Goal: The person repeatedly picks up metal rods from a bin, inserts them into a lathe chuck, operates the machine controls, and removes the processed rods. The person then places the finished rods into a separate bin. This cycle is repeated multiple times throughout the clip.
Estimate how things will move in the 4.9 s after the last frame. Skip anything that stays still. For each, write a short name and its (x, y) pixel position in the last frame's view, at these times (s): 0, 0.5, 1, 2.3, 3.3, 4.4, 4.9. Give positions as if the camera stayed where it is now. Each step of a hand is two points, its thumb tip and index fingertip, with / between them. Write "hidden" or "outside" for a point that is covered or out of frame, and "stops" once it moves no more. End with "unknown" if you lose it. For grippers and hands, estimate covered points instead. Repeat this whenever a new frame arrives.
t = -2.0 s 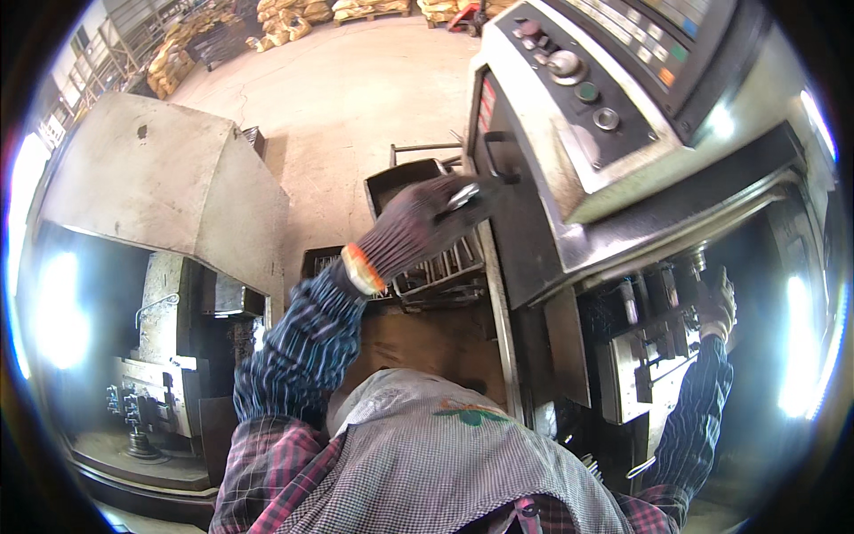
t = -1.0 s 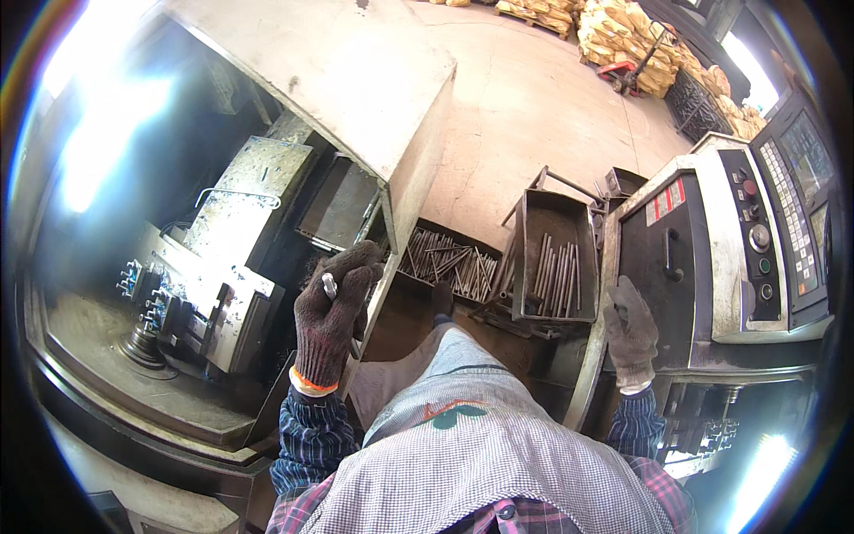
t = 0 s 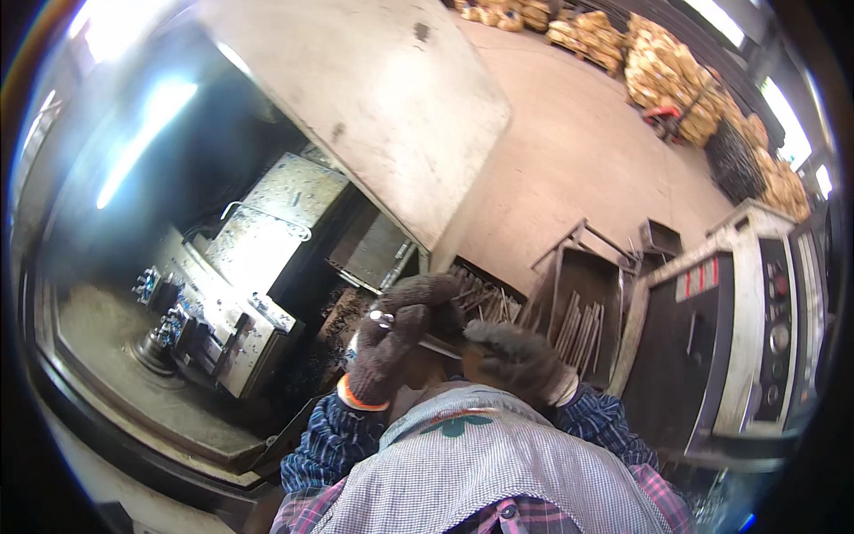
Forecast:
steel rod: (382, 319) (417, 320) (324, 318) (336, 308) (375, 283) (172, 318) (180, 312)
left hand: (415, 314)/(445, 290) (370, 288)/(384, 266) (315, 347)/(300, 332) (224, 278)/(217, 271) (227, 254)/(225, 248) outside unknown
right hand: (482, 365)/(476, 335) (443, 337)/(426, 325) (362, 322)/(362, 314) (372, 311)/(379, 313) (416, 302)/(418, 305) (188, 291)/(191, 285) (196, 297)/(194, 289)

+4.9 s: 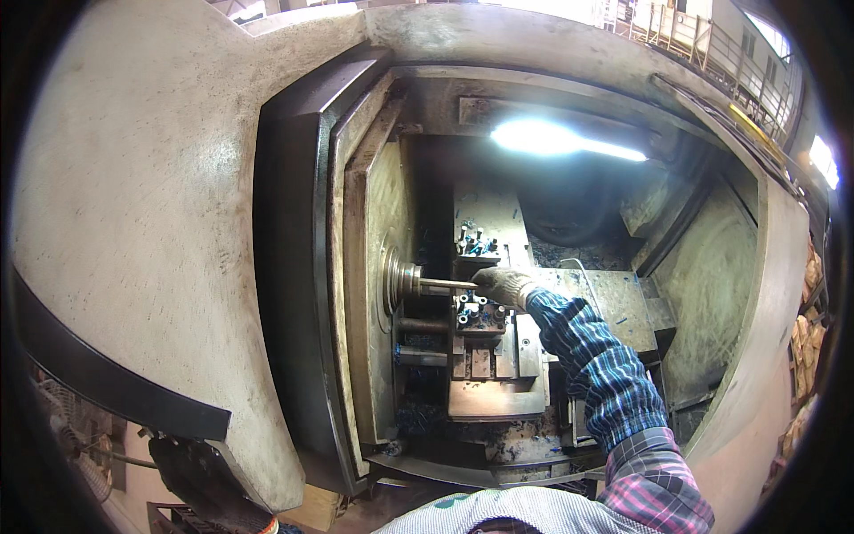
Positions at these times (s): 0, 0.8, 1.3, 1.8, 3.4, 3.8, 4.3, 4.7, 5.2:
left hand: (190, 460)/(156, 440) (190, 435)/(162, 428) (200, 461)/(182, 446) (304, 466)/(261, 439) (733, 382)/(741, 368) stops
right hand: (477, 293)/(477, 282) (419, 285)/(418, 261) (417, 284)/(416, 256) (536, 414)/(541, 382) outside outside outside outside outside

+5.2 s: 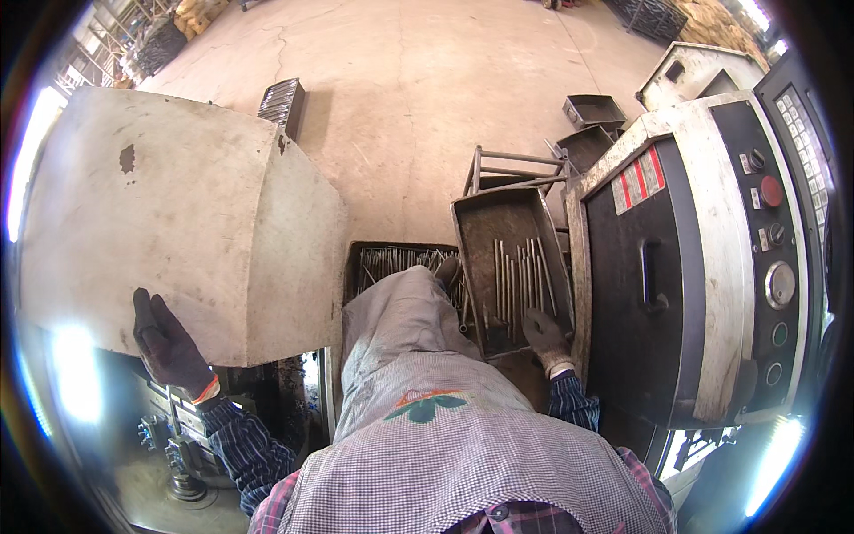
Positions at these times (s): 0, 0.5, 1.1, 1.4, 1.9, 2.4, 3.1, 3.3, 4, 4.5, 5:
left hand: (155, 301)/(143, 294) (156, 300)/(142, 293) (155, 301)/(142, 295) (156, 302)/(144, 295) (156, 303)/(140, 296) (154, 307)/(140, 298) (153, 306)/(140, 297) (154, 310)/(140, 301) (153, 307)/(139, 299) (151, 308)/(138, 303) (147, 316)/(135, 308)
right hand: (527, 320)/(531, 310) (534, 318)/(537, 308) (528, 313)/(531, 304) (531, 316)/(535, 307) (521, 313)/(524, 304) (515, 318)/(521, 308) (518, 325)/(523, 316) (516, 323)/(522, 314) (508, 318)/(512, 311) (514, 314)/(519, 308) (493, 311)/(506, 304)

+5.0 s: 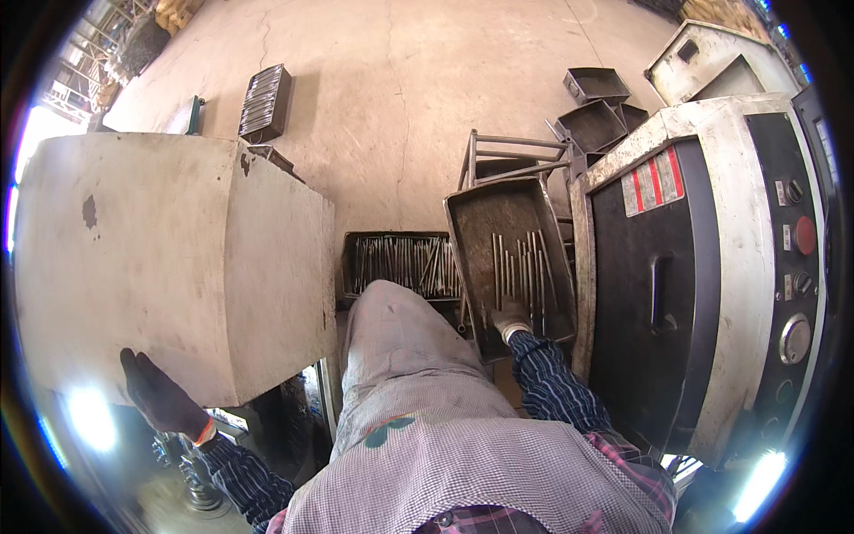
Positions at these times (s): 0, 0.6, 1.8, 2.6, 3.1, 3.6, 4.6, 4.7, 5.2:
steel rod: hidden hidden hidden hidden hidden (707, 480) (771, 403) (769, 367) (758, 383)
steel rod: (496, 270) (485, 264) (624, 466) outside outside outside (726, 450) (731, 435) (732, 404)
left hand: (139, 358)/(125, 352) (141, 374)/(126, 365) (513, 390)/(529, 372) (731, 430)/(747, 405) (720, 355)/(726, 344) (713, 473)/(714, 473) (775, 403)/(787, 359) (778, 368)/(790, 328) (772, 376)/(788, 334)
right hand: (493, 308)/(506, 300) (491, 295)/(494, 300) (602, 486)/(593, 467) outside outside outside (711, 457)/(714, 455) (718, 444)/(718, 442) (722, 413)/(722, 409)

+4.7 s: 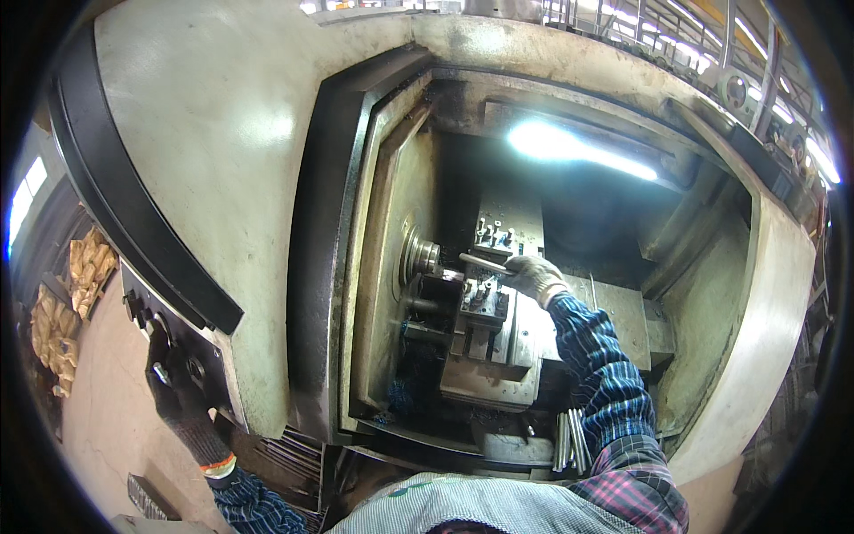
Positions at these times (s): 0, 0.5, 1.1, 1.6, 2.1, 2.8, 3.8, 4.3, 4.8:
steel rod: (161, 374) (173, 384) (165, 398) (169, 374) (217, 370) (275, 528) hidden hidden outside
steel rod: (487, 264) (455, 265) (462, 265) (445, 258) hidden hidden hidden hidden hidden
left hand: (168, 359)/(158, 337) (176, 362)/(158, 342) (164, 374)/(157, 355) (183, 355)/(163, 338) (226, 370)/(207, 348) (285, 528)/(266, 510) unknown
right hand: (501, 280)/(508, 274) (467, 276)/(471, 271) (476, 277)/(487, 273) (443, 287)/(451, 261) (452, 281)/(450, 258) (437, 273)/(431, 246) unknown

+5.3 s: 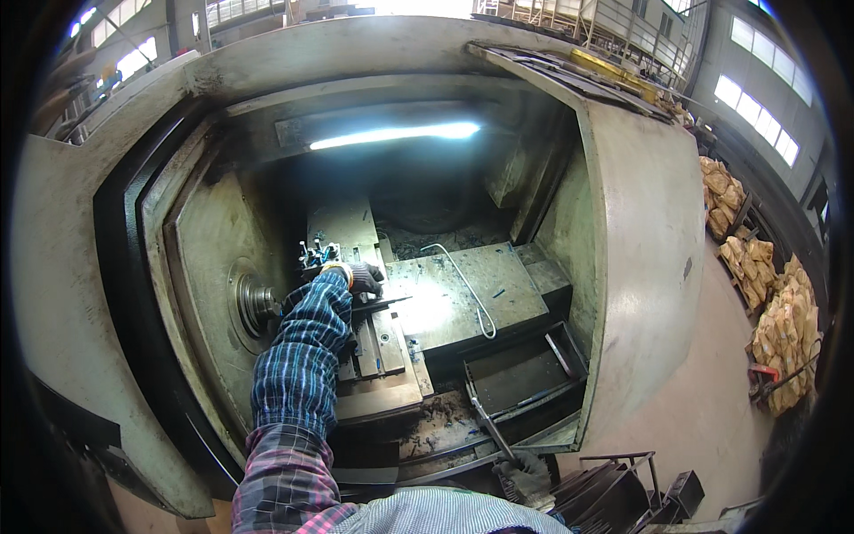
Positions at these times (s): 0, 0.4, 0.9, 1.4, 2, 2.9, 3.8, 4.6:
steel rod: (491, 430) (466, 409) (317, 307) (260, 306) (280, 299) (224, 317) (244, 328) hidden
left hand: (379, 292)/(384, 279) (389, 266)/(377, 234) (143, 482)/(107, 471) (125, 475)/(103, 467) (124, 471)/(101, 463) (126, 475)/(106, 471) (174, 462)/(136, 458) (643, 404)/(664, 372)
right hand: (502, 465)/(502, 458) (486, 446)/(484, 434) (385, 304)/(394, 302) (333, 289)/(340, 286) (346, 294)/(355, 288) (279, 305)/(290, 289) (388, 323)/(392, 303) outside

